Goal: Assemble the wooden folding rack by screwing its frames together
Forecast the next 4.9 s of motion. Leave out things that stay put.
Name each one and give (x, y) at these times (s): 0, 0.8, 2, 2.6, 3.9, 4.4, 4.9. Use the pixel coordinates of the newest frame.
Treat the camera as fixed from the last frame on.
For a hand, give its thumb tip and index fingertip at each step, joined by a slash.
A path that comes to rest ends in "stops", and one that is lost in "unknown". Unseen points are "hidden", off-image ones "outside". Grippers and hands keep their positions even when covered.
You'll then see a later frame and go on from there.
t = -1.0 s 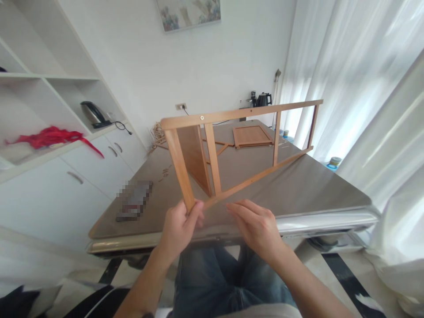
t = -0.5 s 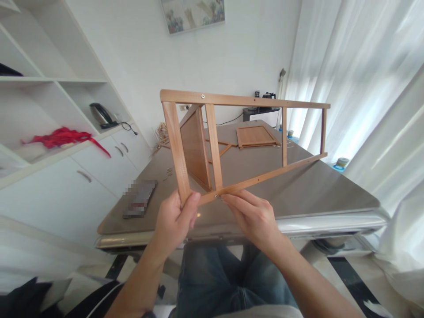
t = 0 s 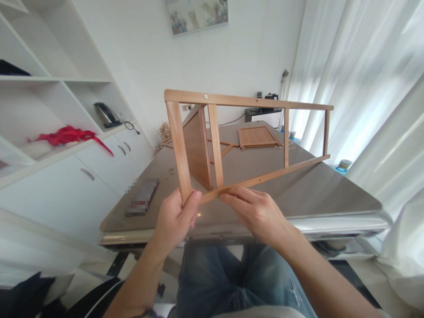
right hand: (235, 200)/(221, 199) (227, 199)/(223, 197) (226, 199)/(226, 199) (225, 199)/(227, 201) (223, 200)/(225, 204) (224, 202)/(225, 209) (223, 203)/(225, 213)

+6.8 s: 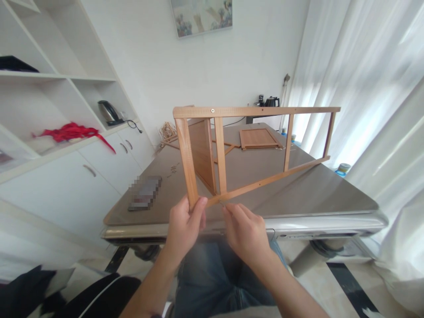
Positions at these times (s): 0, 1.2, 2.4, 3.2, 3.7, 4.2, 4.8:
wooden rack side frame with attached shelf panel: (221, 157) (220, 176) (221, 177) (226, 178) (227, 177) (228, 177) (218, 178)
small metal hex key: (223, 206) (215, 158) (213, 155) (213, 153) (208, 155) (212, 156) (214, 155)
left hand: (205, 196)/(202, 210) (209, 215)/(209, 215) (209, 216)/(210, 216) (210, 215)/(211, 215) (210, 215)/(211, 216) (210, 215)/(211, 216) (201, 199)/(196, 182)
right hand: (227, 209)/(223, 214) (229, 164)/(218, 164) (238, 152)/(235, 164) (237, 145)/(225, 157) (221, 152)/(221, 159) (228, 157)/(216, 156) (228, 159)/(218, 157)

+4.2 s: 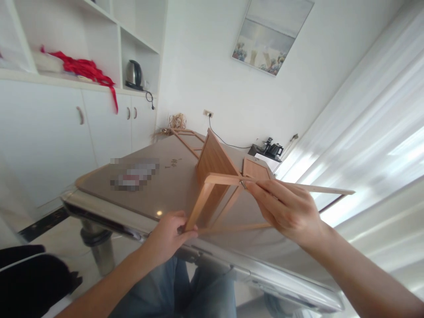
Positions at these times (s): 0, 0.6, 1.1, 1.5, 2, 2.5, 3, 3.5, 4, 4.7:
wooden rack side frame with attached shelf panel: (230, 201) (230, 201) (231, 199) (232, 198) (233, 197) (235, 194) stops
left hand: (197, 231)/(197, 233) (205, 214)/(204, 193) (218, 181)/(213, 193) (218, 182)/(214, 193) (218, 182)/(214, 193) (217, 184)/(213, 190) (216, 183)/(212, 189) (218, 184)/(213, 188) (217, 184)/(214, 187) (217, 184)/(213, 191)
right hand: (258, 191)/(249, 185) (256, 192)/(249, 186) (255, 191)/(248, 186) (253, 191)/(255, 186) (251, 191)/(252, 187) (252, 190)/(253, 188) (251, 192)/(250, 190) (250, 191)/(248, 192) (248, 191)/(243, 194) (244, 190)/(236, 208)

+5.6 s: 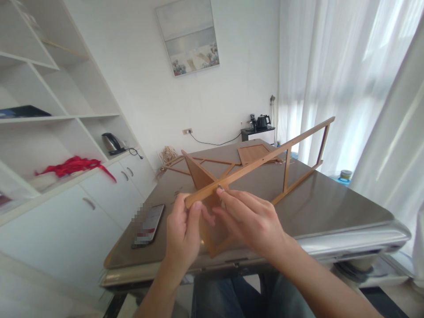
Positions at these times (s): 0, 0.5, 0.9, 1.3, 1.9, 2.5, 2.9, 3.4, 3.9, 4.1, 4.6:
wooden rack side frame with attached shelf panel: (216, 198) (213, 195) (214, 197) (221, 203) (223, 202) (224, 202) (225, 202) (223, 202) (222, 202) (221, 201) (216, 199)
right hand: (222, 208)/(216, 194) (213, 203)/(225, 204) (206, 184)/(223, 192) (218, 167)/(222, 175) (231, 170)/(225, 170) (229, 185)/(228, 177) (229, 186)/(232, 179) (229, 187)/(235, 184) (226, 189)/(234, 191) (226, 189)/(234, 197) (222, 195)/(224, 191)

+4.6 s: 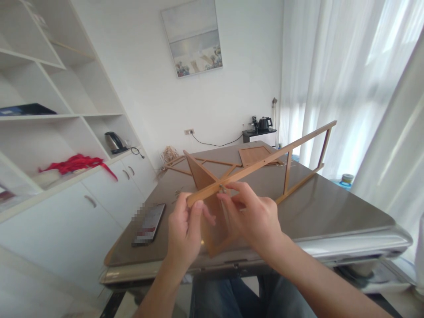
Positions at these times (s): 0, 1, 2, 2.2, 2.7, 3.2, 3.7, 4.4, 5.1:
small metal hex key: (223, 189) (222, 179) (228, 180) (229, 181) (232, 185) (232, 188) (230, 190) (225, 190) (221, 189)
right hand: (223, 195)/(225, 191) (217, 176)/(220, 176) (229, 190)/(233, 168) (231, 186)/(239, 171) (231, 189)/(246, 186) (230, 191)/(246, 195) (231, 193)/(246, 204) (231, 192)/(231, 196) (226, 198)/(223, 190)

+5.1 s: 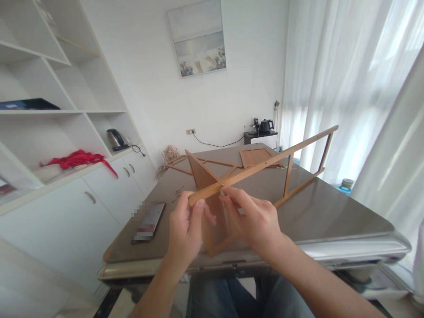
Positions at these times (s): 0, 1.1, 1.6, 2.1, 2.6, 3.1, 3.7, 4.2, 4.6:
wooden rack side frame with attached shelf panel: (219, 200) (226, 190) (230, 189) (213, 167) (209, 165) stops
small metal hex key: (223, 189) hidden (249, 192) (249, 186) (256, 175) (260, 176) (258, 168) (259, 169) (259, 174)
left hand: (201, 200)/(204, 208) (223, 162)/(222, 179) (242, 163)/(255, 166) (246, 187)/(255, 179) (247, 186)/(256, 178) (245, 185)/(255, 179) (249, 184)/(246, 182) (247, 185)/(248, 182) (245, 184)/(251, 181)
right hand: (227, 198)/(224, 190) (238, 208)/(228, 184) (246, 204)/(248, 179) (245, 192)/(250, 181) (252, 176)/(254, 183) (255, 180)/(257, 185) (251, 171)/(253, 173) (254, 175)/(256, 167) (266, 184)/(255, 167)

